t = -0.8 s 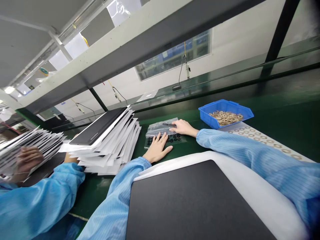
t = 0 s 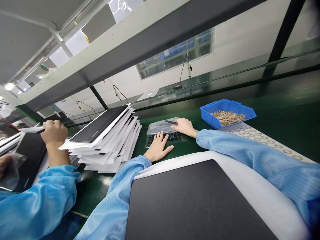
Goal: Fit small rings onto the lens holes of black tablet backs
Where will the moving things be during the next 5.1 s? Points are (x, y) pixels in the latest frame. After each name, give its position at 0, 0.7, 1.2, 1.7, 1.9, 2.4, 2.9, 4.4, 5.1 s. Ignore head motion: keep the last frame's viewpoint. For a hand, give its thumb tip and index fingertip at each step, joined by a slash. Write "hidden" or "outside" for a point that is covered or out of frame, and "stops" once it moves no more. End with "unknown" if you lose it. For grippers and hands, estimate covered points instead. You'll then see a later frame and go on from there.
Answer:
clear plastic sheet of black rings: (165, 132) (165, 132) (164, 131) (170, 129) (168, 129) (168, 129) (170, 130) (172, 130) (173, 130)
black tweezers: (172, 123) (174, 123) (175, 122) (181, 119) (180, 119) (179, 118) (178, 119) (182, 106) (228, 70)
left hand: (173, 147)/(169, 135) (171, 145)/(168, 135) (167, 143)/(165, 134) (163, 141)/(162, 134) (162, 141)/(161, 135) (160, 141)/(159, 135) (159, 140)/(158, 133) (156, 138)/(154, 130) (153, 135)/(152, 130)
right hand: (174, 127)/(176, 124) (174, 130)/(176, 123) (176, 127)/(175, 124) (179, 124)/(180, 123) (179, 124)/(180, 122) (178, 122)/(181, 122) (179, 121)/(181, 118) (182, 111)/(184, 107) (213, 76)/(211, 106)

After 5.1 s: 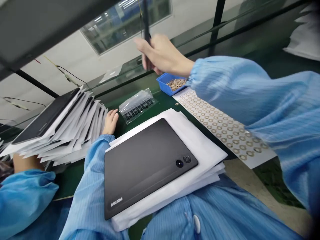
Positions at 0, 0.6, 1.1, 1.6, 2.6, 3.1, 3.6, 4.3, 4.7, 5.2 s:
black tweezers: (146, 33) (152, 93) (152, 98) (152, 99) (152, 98) (146, 87) (181, 127) (195, 144) (206, 141) (230, 156)
small black lens ring: hidden hidden hidden hidden hidden (142, 96) (175, 148) (187, 158) hidden hidden
left hand: (119, 115)/(117, 110) (145, 114)/(147, 108) (147, 115)/(148, 110) (147, 115)/(148, 110) (147, 115)/(148, 110) (147, 115)/(148, 110) (137, 111)/(143, 102) (171, 196)/(188, 166) (182, 185)/(190, 162) (182, 179)/(188, 163)
right hand: (135, 40)/(148, 73) (149, 98)/(151, 99) (150, 103)/(151, 102) (150, 103)/(151, 102) (150, 102)/(152, 101) (141, 94)/(146, 98) (175, 143)/(176, 147) (191, 156)/(193, 160) (189, 148)/(193, 155) (193, 153)/(193, 151)

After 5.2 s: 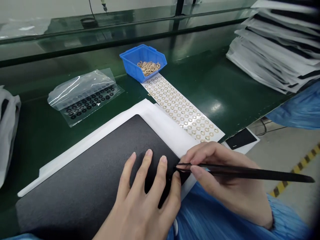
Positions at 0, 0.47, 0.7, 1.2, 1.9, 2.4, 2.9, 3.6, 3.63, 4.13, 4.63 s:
black tweezers: (245, 173) (237, 166) (238, 166) (229, 154) (229, 155) (226, 151) (226, 152) (214, 147) (215, 147) (211, 153) hidden
left hand: (175, 201)/(179, 175) (175, 199)/(178, 177) (174, 197)/(177, 175) (174, 199)/(176, 177) (171, 196)/(177, 176) (174, 197)/(177, 175) (174, 198)/(177, 175) (173, 199)/(177, 176) (173, 199)/(177, 176) (174, 198)/(183, 178) (176, 197)/(189, 174)
right hand: (188, 166)/(191, 166) (184, 162)/(191, 170) (183, 161)/(190, 170) (182, 163)/(190, 169) (183, 161)/(190, 169) (181, 160)/(190, 166) (182, 163)/(191, 171) (182, 164)/(186, 162) (182, 165)/(186, 162) (183, 166)/(188, 165) unknown

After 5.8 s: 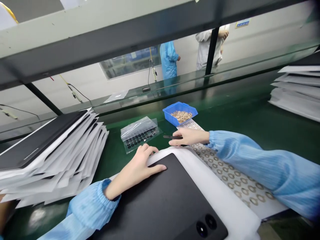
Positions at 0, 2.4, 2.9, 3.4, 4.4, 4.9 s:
clear plastic sheet of black rings: (141, 133) (141, 133) (141, 133) (141, 133) (158, 133) (158, 134)
black tweezers: (174, 137) hidden hidden (177, 131) (186, 126) (200, 107)
black tablet back with white liner: (158, 207) (101, 148) (38, 139) (33, 141) stops
left hand: (164, 165)/(159, 152) (65, 132)/(62, 127) (17, 123)/(15, 128) (121, 130)/(119, 127) (143, 129)/(143, 129) (144, 130)/(143, 129)

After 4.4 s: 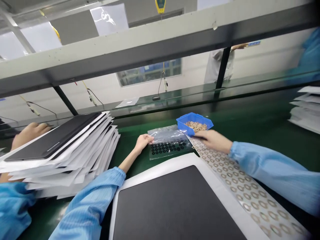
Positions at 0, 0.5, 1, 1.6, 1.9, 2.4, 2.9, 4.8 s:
clear plastic sheet of black rings: (168, 141) (169, 142) (177, 141) (177, 141) (177, 141) stops
black tweezers: (199, 137) (212, 120) (242, 120) (198, 139) (198, 141) (197, 139) (248, 140) (312, 237)
blue bin of ring backings: (194, 124) (196, 124) (218, 123) stops
left hand: (154, 136)/(153, 136) (154, 138)/(153, 137) (163, 136)/(163, 134) (165, 140)/(165, 134) (165, 143)/(164, 138) (164, 148)/(164, 141) (159, 136)/(158, 132) unknown
right hand: (196, 138)/(190, 137) (208, 122)/(211, 121) (232, 121)/(240, 122) (197, 140)/(189, 138) (195, 142)/(190, 141) (192, 139)/(190, 140) (233, 128)/(228, 143) (303, 224)/(297, 236)

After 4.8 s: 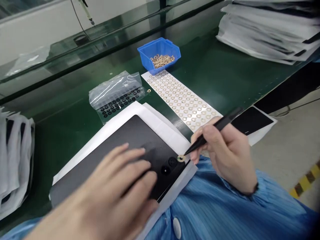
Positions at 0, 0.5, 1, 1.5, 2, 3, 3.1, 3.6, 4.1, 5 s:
black tweezers: (213, 132) (203, 137) (203, 137) (225, 142) (223, 142) (154, 22) (149, 20) (107, 105) (102, 113) (102, 115)
tan adhesive ring: (182, 159) (173, 163) (172, 163) (172, 160) (172, 159) hidden hidden hidden hidden hidden
right hand: (209, 126)/(204, 136) (190, 133)/(192, 143) (189, 134)/(191, 144) (197, 147)/(197, 149) (196, 149)/(193, 149) (163, 9)/(157, 32) (167, 10)/(157, 40) (109, 109)/(112, 112) (106, 116)/(106, 118) (106, 116)/(105, 116)

